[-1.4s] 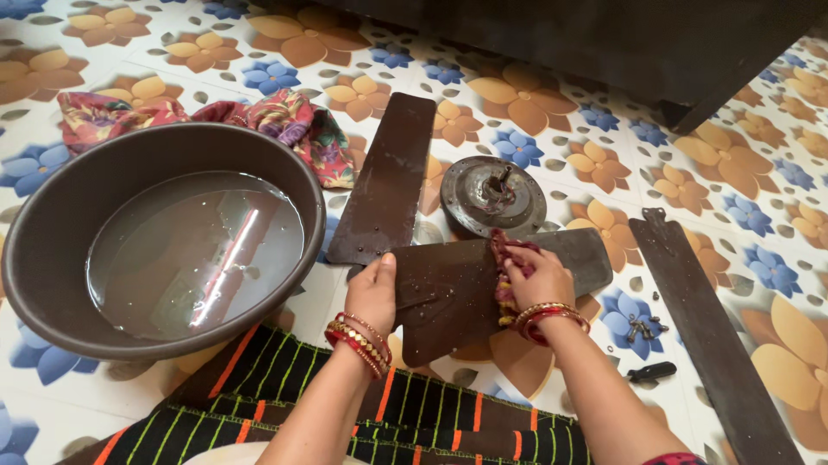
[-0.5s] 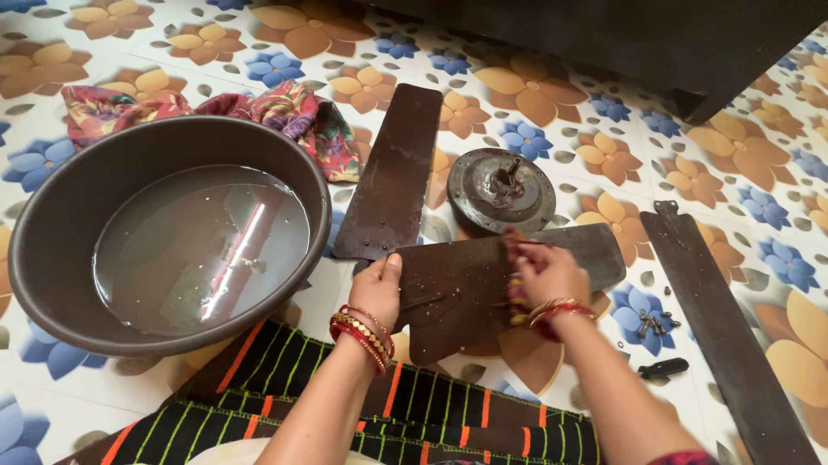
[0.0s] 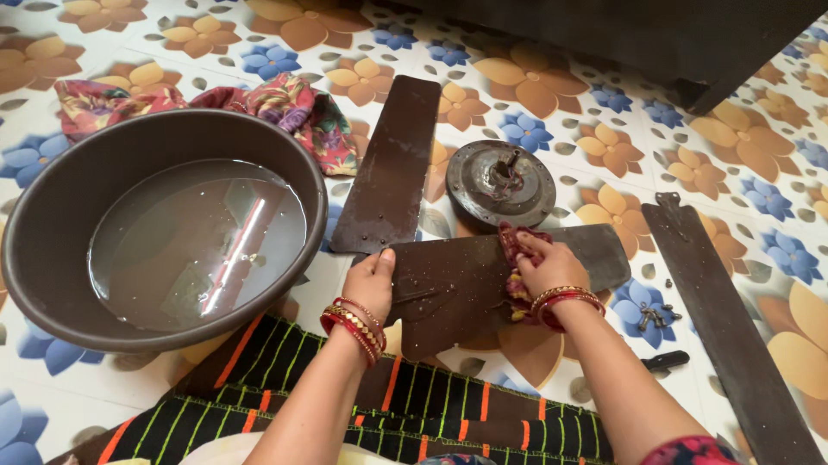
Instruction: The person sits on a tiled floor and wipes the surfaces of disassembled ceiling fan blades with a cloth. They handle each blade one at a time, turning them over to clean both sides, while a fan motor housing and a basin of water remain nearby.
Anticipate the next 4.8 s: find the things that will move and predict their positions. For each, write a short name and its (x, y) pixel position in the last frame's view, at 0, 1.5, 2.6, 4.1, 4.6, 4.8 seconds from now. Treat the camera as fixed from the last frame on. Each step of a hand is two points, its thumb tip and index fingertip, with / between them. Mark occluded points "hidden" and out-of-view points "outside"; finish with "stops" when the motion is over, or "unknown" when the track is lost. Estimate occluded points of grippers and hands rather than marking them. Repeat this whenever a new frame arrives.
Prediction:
dark brown fan blade: (492, 280) (493, 282) (481, 300) (470, 311) (474, 312) (491, 322)
maroon and yellow cloth: (519, 267) (526, 309) (458, 309) (496, 291) (464, 288) (560, 279)
left hand: (386, 252)/(396, 259) (382, 251)/(393, 259) (418, 314)/(423, 284) (419, 314)/(414, 286) (426, 314)/(418, 289) (439, 316)/(432, 291)
right hand: (514, 256)/(514, 235) (532, 284)/(534, 266) (463, 340)/(456, 311) (503, 306)/(492, 290) (471, 308)/(460, 291) (558, 280)/(554, 267)

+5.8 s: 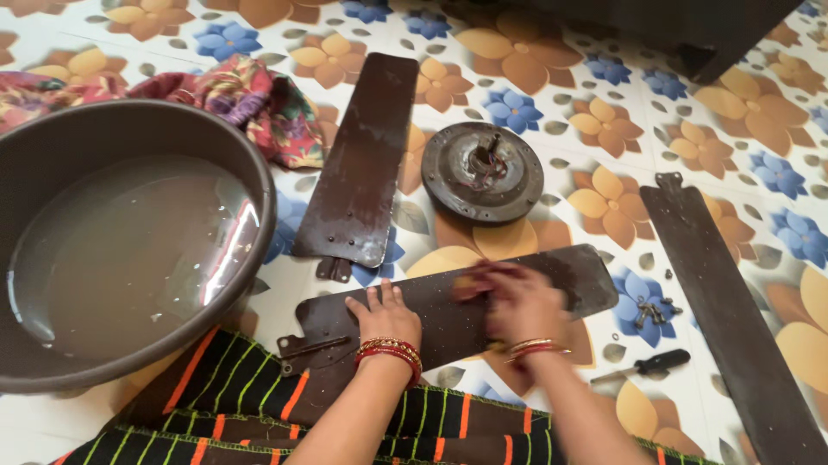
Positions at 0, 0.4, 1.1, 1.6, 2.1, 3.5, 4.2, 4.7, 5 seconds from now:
dark brown fan blade: (453, 315) (405, 322) (402, 324) (398, 317) (395, 317) (412, 309) (411, 314) (414, 312) (416, 309)
maroon and yellow cloth: (489, 287) (485, 288) (482, 299) (483, 298) (477, 306) (564, 253) (510, 266) (539, 274) (555, 277)
left hand: (404, 315)/(391, 286) (412, 315)/(402, 289) (424, 317)/(427, 286) (414, 350)/(427, 282) (414, 349)/(426, 287) (425, 311)/(433, 282) (430, 316)/(436, 289) (433, 310)/(439, 284) (426, 348)/(439, 287)
right hand: (500, 295)/(494, 279) (482, 308)/(482, 302) (489, 326)/(483, 309) (488, 318)/(480, 301) (486, 330)/(479, 312) (549, 256)/(544, 248) (503, 274)/(497, 269) (529, 278)/(526, 263) (545, 285)/(536, 271)

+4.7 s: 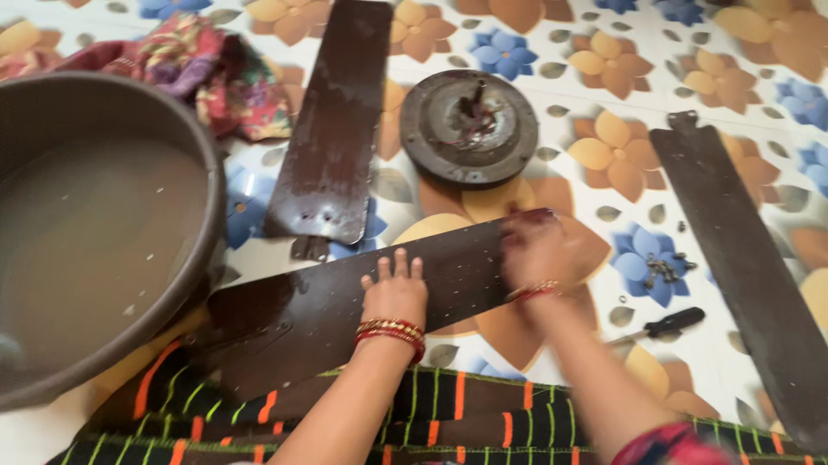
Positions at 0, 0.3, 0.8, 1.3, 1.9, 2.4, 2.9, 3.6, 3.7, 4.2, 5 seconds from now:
dark brown fan blade: (391, 288) (392, 284) (387, 288) (382, 291) (387, 286) (411, 288) (413, 281) (481, 259) (486, 228) (339, 67) (339, 124)
maroon and yellow cloth: (523, 232) (541, 234) (529, 242) (499, 239) (579, 255) (523, 343) (525, 364) (636, 375) (695, 383) (594, 309) (494, 274)
left hand: (410, 285)/(415, 255) (406, 326)/(415, 258) (402, 337)/(408, 259) (405, 285)/(411, 254) (402, 303)/(411, 252) (376, 296)/(339, 251) (270, 313)/(202, 357) (291, 282)/(307, 276) (245, 272)/(264, 262) (225, 230)/(242, 211) (280, 228)/(268, 227)
right hand: (512, 239)/(507, 222) (531, 244)/(520, 230) (521, 252)/(517, 239) (483, 252)/(485, 235) (579, 233)/(573, 218) (525, 296)/(514, 276) (529, 316)/(522, 308) (668, 314)/(638, 296) (727, 316)/(686, 296) (642, 225)/(598, 223) (516, 232)/(508, 231)

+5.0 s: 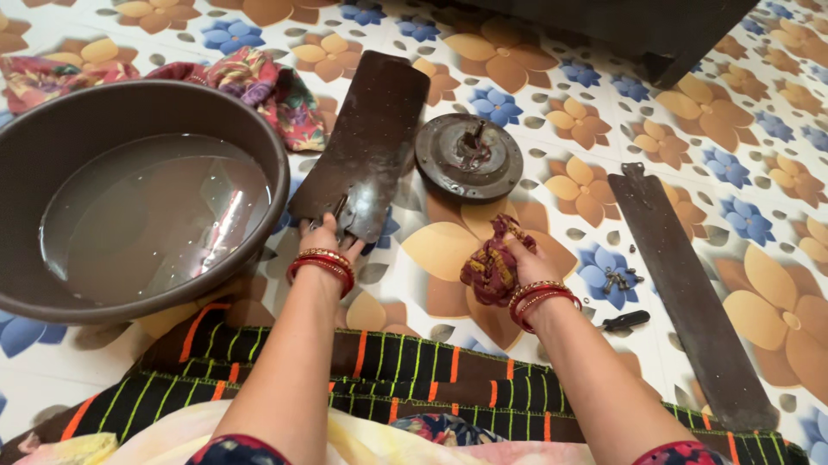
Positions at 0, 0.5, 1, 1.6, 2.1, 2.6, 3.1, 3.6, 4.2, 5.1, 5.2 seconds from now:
dark brown fan blade: (686, 291) (686, 291) (679, 291) (661, 295) (665, 288) (635, 186) (555, 195) (506, 215) (506, 233) (517, 264) (522, 262)
maroon and yellow cloth: (494, 265) (510, 265) (539, 255) (518, 250) (531, 249) (527, 265) (527, 265) (509, 273) (523, 287) (530, 266) (493, 278)
left hand: (325, 219)/(309, 220) (421, 250)/(378, 218) (572, 281)/(552, 235) (576, 278)/(566, 242) (576, 280)/(561, 243) (483, 177)/(512, 214) (441, 229)/(454, 228) (471, 245)/(474, 240) (464, 259)/(459, 253) (404, 305)/(388, 291) (401, 306)/(384, 283)
right hand: (511, 236)/(504, 238) (570, 248)/(570, 232) (675, 285)/(698, 268) (675, 311)/(720, 290) (729, 286)/(743, 286) (738, 226)/(755, 223) (667, 240)/(678, 229) (514, 293)/(529, 257) (524, 304)/(541, 277) (561, 263)/(545, 251) (521, 278)/(515, 255)

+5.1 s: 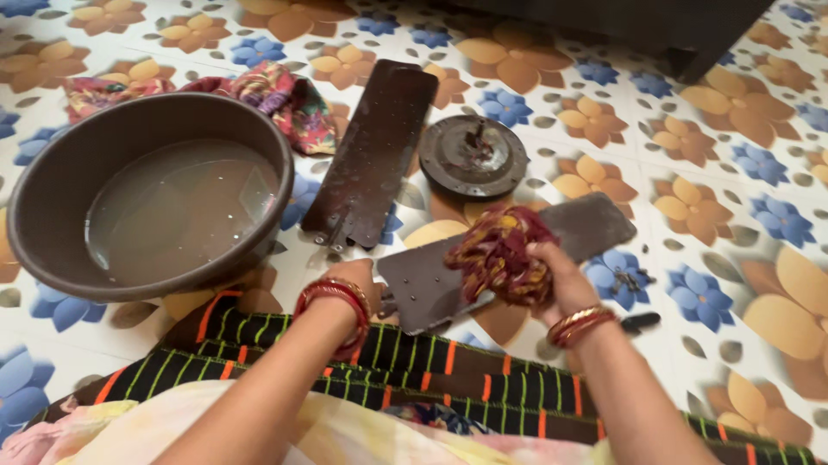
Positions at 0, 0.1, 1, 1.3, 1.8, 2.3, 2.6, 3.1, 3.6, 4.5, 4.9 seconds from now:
dark brown fan blade: (511, 258) (513, 255) (494, 247) stops
maroon and yellow cloth: (502, 256) (466, 268) (437, 262) (407, 282) (476, 272) (398, 258) (397, 254) (384, 259) (396, 260) (392, 269) (427, 248)
left hand: (380, 294)/(368, 281) (378, 295)/(364, 273) (383, 302)/(378, 279) (388, 293)/(382, 278) (392, 309)/(382, 288) (390, 293)/(381, 287) (396, 302)/(382, 289) stops
right hand: (528, 252)/(519, 241) (489, 267)/(490, 245) (433, 280)/(430, 259) (401, 315)/(400, 284) (463, 242)/(466, 241) (408, 274)/(398, 252) (409, 266)/(398, 247) (392, 273)/(381, 251) (406, 278)/(396, 254) (411, 280)/(399, 257) (434, 266)/(424, 249)

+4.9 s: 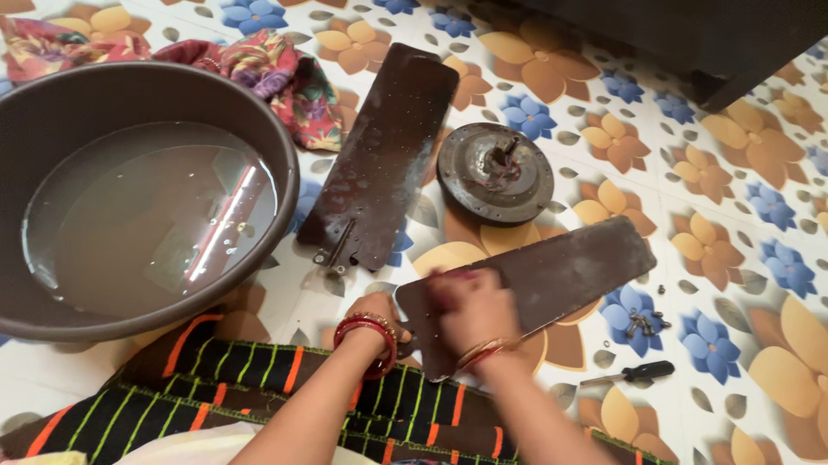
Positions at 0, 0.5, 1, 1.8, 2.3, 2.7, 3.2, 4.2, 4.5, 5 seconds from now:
dark brown fan blade: (524, 289) (500, 311) (499, 294) (499, 303) (497, 301) (500, 300) (500, 300) (423, 311) stops
maroon and yellow cloth: (450, 289) (517, 305) (493, 307) (433, 311) (427, 302) (483, 289) (504, 302) (520, 299) (433, 317) (437, 320)
left hand: (404, 340)/(390, 320) (375, 346)/(370, 319) (417, 395)/(403, 293) (412, 356)/(404, 290) (417, 395)/(405, 295) (417, 391)/(407, 297) (408, 331)/(407, 294) (406, 353)/(404, 294) (408, 320)/(410, 287) (411, 326)/(415, 289)
right hand: (458, 312)/(447, 290) (519, 292)/(529, 263) (481, 315)/(484, 292) (444, 343)/(427, 302) (442, 328)/(422, 296) (477, 306)/(465, 278) (498, 320)/(493, 291) (506, 311)/(501, 284) (439, 345)/(425, 315) (446, 347)/(435, 317)

